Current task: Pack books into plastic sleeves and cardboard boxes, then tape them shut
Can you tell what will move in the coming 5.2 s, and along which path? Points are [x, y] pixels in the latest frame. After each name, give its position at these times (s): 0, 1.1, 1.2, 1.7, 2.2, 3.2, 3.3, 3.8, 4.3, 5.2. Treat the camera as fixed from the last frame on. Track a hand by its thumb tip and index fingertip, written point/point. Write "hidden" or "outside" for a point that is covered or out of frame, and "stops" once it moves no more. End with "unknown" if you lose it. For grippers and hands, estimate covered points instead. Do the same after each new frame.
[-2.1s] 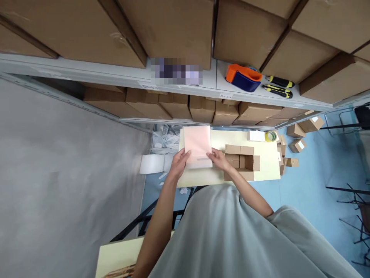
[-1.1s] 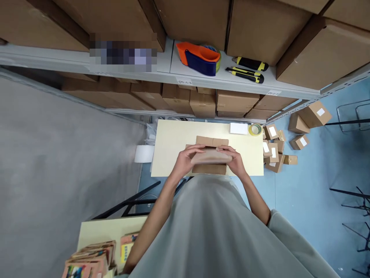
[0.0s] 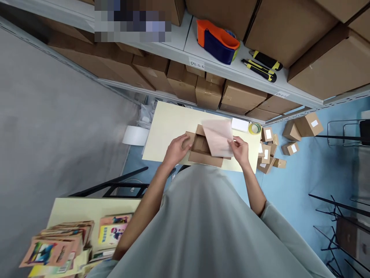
pink book in translucent sleeve: [219, 137] [200, 143] [201, 144] [211, 140] [211, 140] [211, 140] [211, 140] hidden hidden hidden
small cardboard box with white label: [205, 147] [209, 145] [209, 145] [209, 144] [211, 144] [209, 140] [209, 140] [209, 146] stops
left hand: [192, 144]/[191, 138] [183, 149]/[186, 142] [183, 149]/[186, 142] [187, 148]/[186, 138] [198, 165]/[201, 147] unknown
right hand: [227, 140]/[225, 139] [214, 144]/[210, 144] [214, 145]/[210, 144] [234, 145]/[235, 142] [234, 148]/[235, 144] [220, 140]/[228, 129] [221, 139]/[229, 128] [223, 145]/[223, 145] [224, 147]/[222, 146] [208, 52]/[220, 46]

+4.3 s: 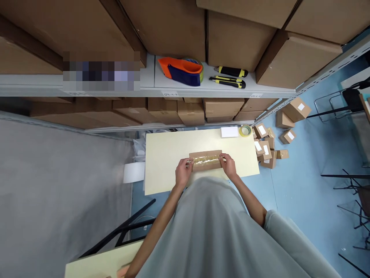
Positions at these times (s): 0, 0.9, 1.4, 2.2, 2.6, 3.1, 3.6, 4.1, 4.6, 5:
orange and blue tape dispenser: [182, 71] [182, 70] [179, 77] [206, 160] [206, 162] [206, 167] [206, 175] stops
left hand: [192, 161]/[192, 161] [190, 161]/[191, 161] [190, 161]/[192, 160] [190, 159]/[195, 164] [193, 162]/[195, 163] [190, 171]/[193, 168] [190, 183]/[190, 174] [188, 185]/[190, 179] [183, 185]/[190, 178] [181, 182]/[188, 174]
right hand: [220, 158]/[219, 157] [177, 79]/[186, 71] [175, 89]/[187, 80] [206, 168]/[210, 164] [207, 169]/[212, 164] [206, 177]/[211, 170] [205, 185]/[209, 175] stops

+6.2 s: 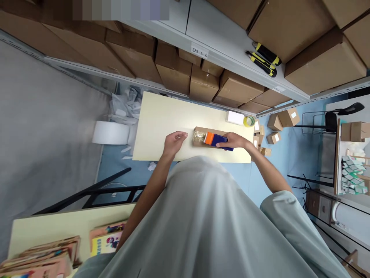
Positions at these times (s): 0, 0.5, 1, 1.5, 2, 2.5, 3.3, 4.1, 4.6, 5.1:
orange and blue tape dispenser: [217, 141] [216, 136] [216, 139] [217, 139] [233, 140] [244, 141] [243, 127] [219, 25] [221, 36] [221, 36]
right hand: [214, 147]/[224, 148] [210, 145]/[224, 141] [209, 147]/[220, 142] [210, 145]/[218, 140] [228, 148]/[234, 146] [240, 148]/[247, 147] [240, 132]/[245, 130] [213, 30]/[227, 24] [206, 147]/[206, 135] [220, 141]/[226, 135]

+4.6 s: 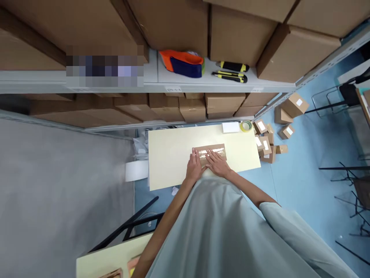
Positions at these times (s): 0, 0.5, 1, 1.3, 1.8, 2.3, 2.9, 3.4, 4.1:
left hand: [209, 163]/[197, 150] [205, 156]/[193, 149] [199, 151]/[193, 149] [201, 149]/[195, 148] [213, 163]/[211, 151] [208, 164]/[205, 151] [210, 167]/[210, 151] [210, 168]/[210, 152] [207, 166]/[200, 152]
right hand: [206, 164]/[205, 152] [219, 154]/[225, 146] [223, 147]/[227, 143] [218, 146]/[224, 140] [212, 159]/[210, 150] [213, 160]/[212, 150] [213, 160]/[212, 151] [215, 161]/[212, 152] [220, 158]/[222, 147]

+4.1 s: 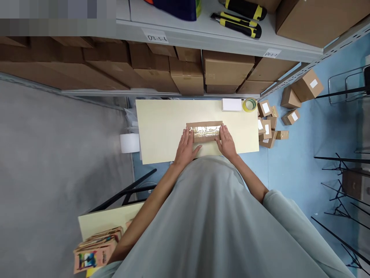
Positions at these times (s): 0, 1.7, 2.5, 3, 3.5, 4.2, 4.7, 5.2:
small cardboard box with white label: [205, 131] [202, 139] [196, 136] [195, 135] [198, 134] [224, 131] [254, 131] [289, 127]
right hand: [216, 138]/[219, 126] [213, 148]/[219, 137] [211, 136]/[216, 132] [198, 145]/[200, 135] [209, 142]/[216, 133] [235, 139]/[237, 129] [261, 143]/[259, 138] [288, 139]/[284, 137]

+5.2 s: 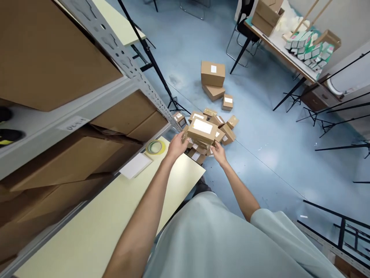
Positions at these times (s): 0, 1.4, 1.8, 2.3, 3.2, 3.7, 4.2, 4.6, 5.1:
left hand: [187, 140]/[185, 133] outside outside outside outside outside outside outside outside
right hand: [209, 144]/[211, 139] outside outside outside outside outside outside outside outside

